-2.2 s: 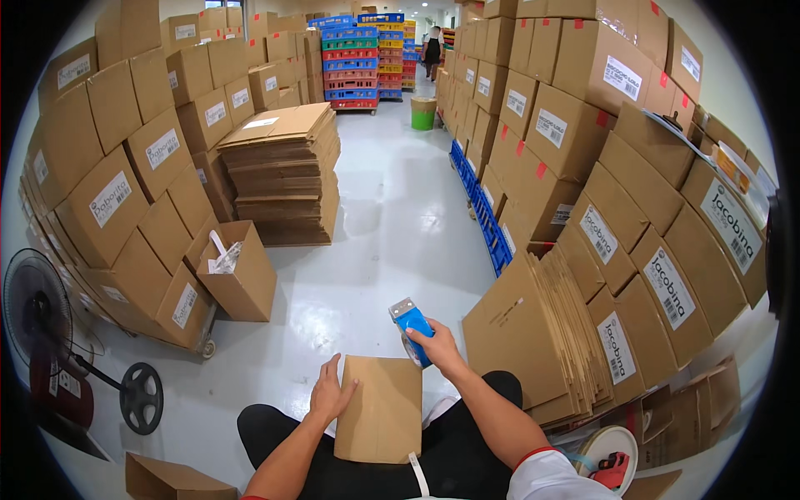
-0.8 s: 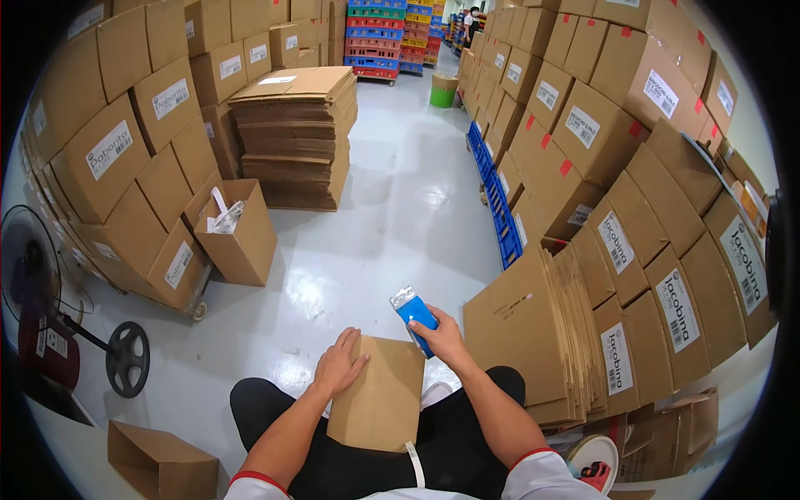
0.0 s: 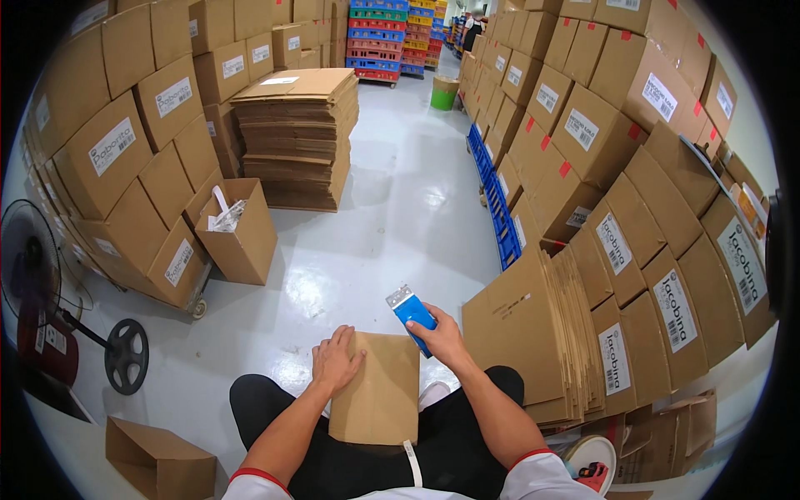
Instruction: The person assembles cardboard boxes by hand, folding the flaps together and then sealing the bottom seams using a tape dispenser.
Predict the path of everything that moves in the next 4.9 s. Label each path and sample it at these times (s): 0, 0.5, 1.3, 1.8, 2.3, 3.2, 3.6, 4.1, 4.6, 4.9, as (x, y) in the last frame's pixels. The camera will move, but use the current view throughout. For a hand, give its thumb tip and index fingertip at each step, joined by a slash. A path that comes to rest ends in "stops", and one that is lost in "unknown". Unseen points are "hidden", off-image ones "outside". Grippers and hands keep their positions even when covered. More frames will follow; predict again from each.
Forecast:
blue tape dispenser: (412, 316) (410, 317) (401, 318) (397, 330) (396, 339) (457, 320) (452, 326) (450, 327) (450, 329) (428, 341)
left hand: (362, 352)/(349, 328) (357, 352)/(343, 327) (341, 339)/(336, 336) (344, 335)/(344, 343) (345, 315)/(370, 331) (322, 326)/(319, 328) (329, 337)/(323, 331) (329, 340)/(324, 334) (329, 343)/(323, 337) (337, 342)/(329, 340)
right hand: (408, 321)/(420, 304) (407, 324)/(419, 306) (400, 324)/(413, 306) (394, 328)/(396, 315) (398, 335)/(394, 323) (453, 324)/(464, 304) (448, 332)/(459, 311) (446, 333)/(457, 313) (442, 337)/(456, 319) (433, 339)/(446, 331)

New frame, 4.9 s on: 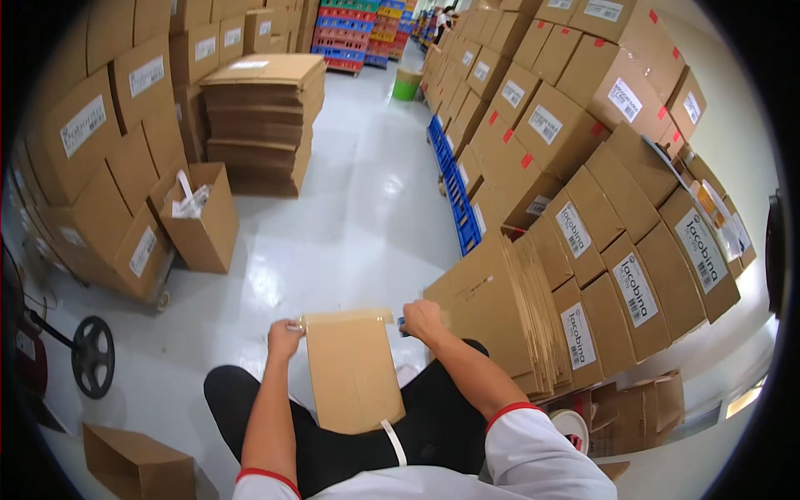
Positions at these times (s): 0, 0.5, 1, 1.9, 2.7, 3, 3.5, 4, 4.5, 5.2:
brown cardboard box: (354, 371) (356, 370) (357, 372) (362, 370) (359, 379) (360, 380) (356, 377) (357, 377) (353, 380) (349, 292)
blue tape dispenser: (404, 326) (411, 326) (394, 323) (400, 306) (391, 310) (392, 308) (399, 287) (333, 303) (369, 303) (403, 297)
left hand: (314, 329)/(305, 327) (303, 320)/(312, 326) (306, 325)/(318, 329) (323, 326)/(321, 332) (315, 328)/(319, 332) (309, 329)/(316, 327) (347, 338)/(321, 335) (353, 338)/(326, 333) (346, 344)/(319, 331) (268, 309)/(292, 302)
right hand: (408, 324)/(420, 316) (403, 306)/(422, 322) (387, 322)/(403, 326) (374, 323)/(380, 316) (365, 315)/(370, 320) (371, 317)/(374, 314) (399, 268)/(401, 278) (332, 279)/(334, 291) (366, 321)/(374, 297) (399, 290)/(411, 293)

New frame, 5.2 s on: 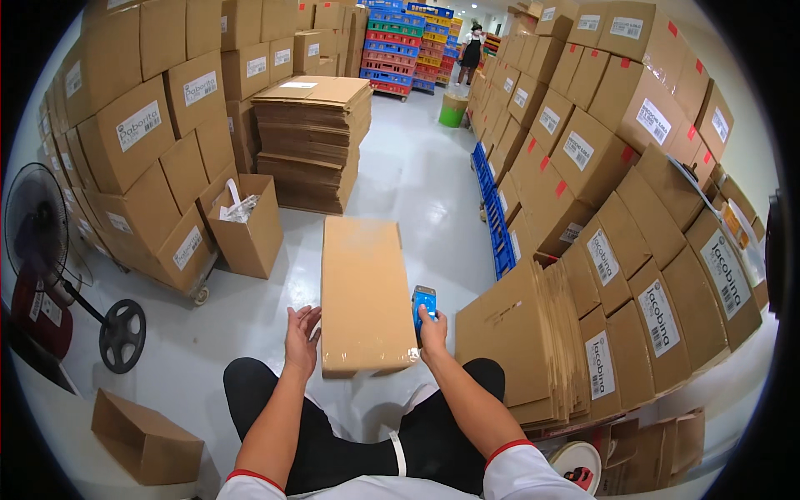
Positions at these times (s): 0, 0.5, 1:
brown cardboard box: (366, 296) (368, 315) (299, 304)
left hand: (291, 309)/(315, 306) (376, 359)/(365, 326) (291, 315)/(281, 312)

